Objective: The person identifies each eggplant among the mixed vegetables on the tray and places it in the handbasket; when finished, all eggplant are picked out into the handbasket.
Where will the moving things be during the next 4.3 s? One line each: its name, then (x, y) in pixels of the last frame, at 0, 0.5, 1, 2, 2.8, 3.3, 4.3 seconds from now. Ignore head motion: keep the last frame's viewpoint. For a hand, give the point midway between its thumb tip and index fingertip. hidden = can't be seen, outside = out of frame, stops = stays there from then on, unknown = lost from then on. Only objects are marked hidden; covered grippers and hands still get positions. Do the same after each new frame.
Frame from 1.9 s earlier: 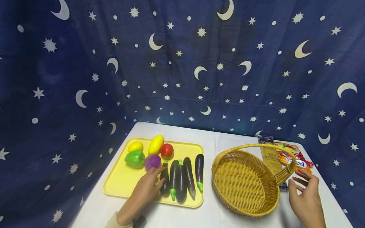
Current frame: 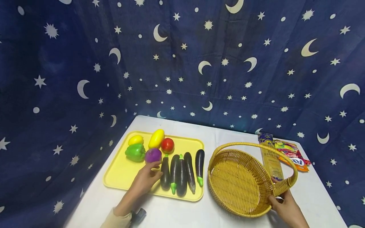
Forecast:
dark eggplant with green stem: (165, 173) (165, 173) (168, 173) (168, 169) (188, 157) (224, 167) (262, 178)
left hand: (163, 169) (167, 167) (169, 169) (168, 170) (184, 163) (207, 172) (249, 181)

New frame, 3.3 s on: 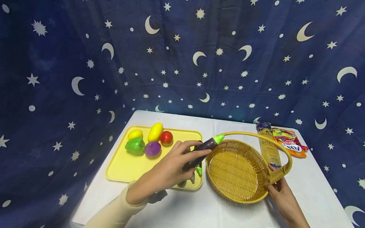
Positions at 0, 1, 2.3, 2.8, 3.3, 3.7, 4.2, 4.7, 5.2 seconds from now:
dark eggplant with green stem: (202, 151) (245, 161) (244, 159) (241, 161) (241, 162) (241, 162) (240, 162) (240, 164) (237, 161)
left hand: (203, 162) (246, 169) (248, 164) (248, 164) (243, 159) (244, 159) (246, 160) (252, 162) (250, 162)

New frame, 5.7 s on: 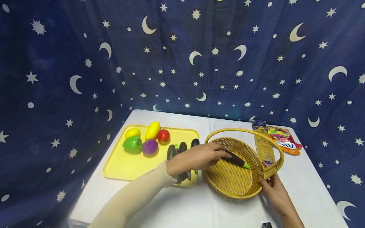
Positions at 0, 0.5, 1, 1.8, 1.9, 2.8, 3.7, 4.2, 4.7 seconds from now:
dark eggplant with green stem: (171, 155) (171, 155) (171, 155) (171, 155) (171, 155) (167, 158) (165, 161) (163, 161) (162, 157)
left hand: (225, 160) (187, 149) (175, 144) (179, 152) (178, 153) (175, 151) (172, 155) (172, 155) (171, 151)

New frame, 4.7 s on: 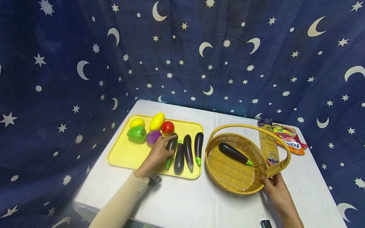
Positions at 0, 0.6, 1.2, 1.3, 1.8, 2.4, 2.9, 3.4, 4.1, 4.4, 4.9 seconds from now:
dark eggplant with green stem: (171, 151) (182, 142) (196, 144) (198, 146) (217, 148) (241, 153) (249, 156) (249, 157) (242, 159) (237, 160) (234, 160)
left hand: (176, 144) (187, 141) (199, 152) (201, 154) (218, 157) (242, 160) (249, 164) (255, 165) (251, 167) (249, 166) (248, 161)

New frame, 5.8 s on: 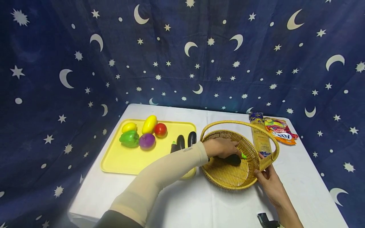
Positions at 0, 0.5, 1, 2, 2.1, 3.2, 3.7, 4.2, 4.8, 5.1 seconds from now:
dark eggplant with green stem: (174, 147) (174, 147) (174, 147) (174, 147) (174, 147) (174, 147) (174, 147) (174, 147) (168, 159) (166, 157)
left hand: (238, 158) (238, 156) (238, 157) (237, 145) (237, 145) (183, 142) (182, 146) (179, 149) (179, 152) (175, 150)

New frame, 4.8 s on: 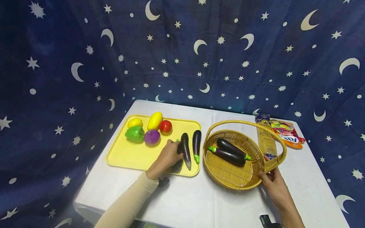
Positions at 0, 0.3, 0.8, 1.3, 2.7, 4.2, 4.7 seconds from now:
dark eggplant with green stem: (177, 156) (175, 154) (175, 146) (178, 135) (257, 159) (247, 167) (245, 167)
left hand: (184, 150) (180, 148) (182, 138) (192, 131) (254, 164) (243, 172) (244, 174)

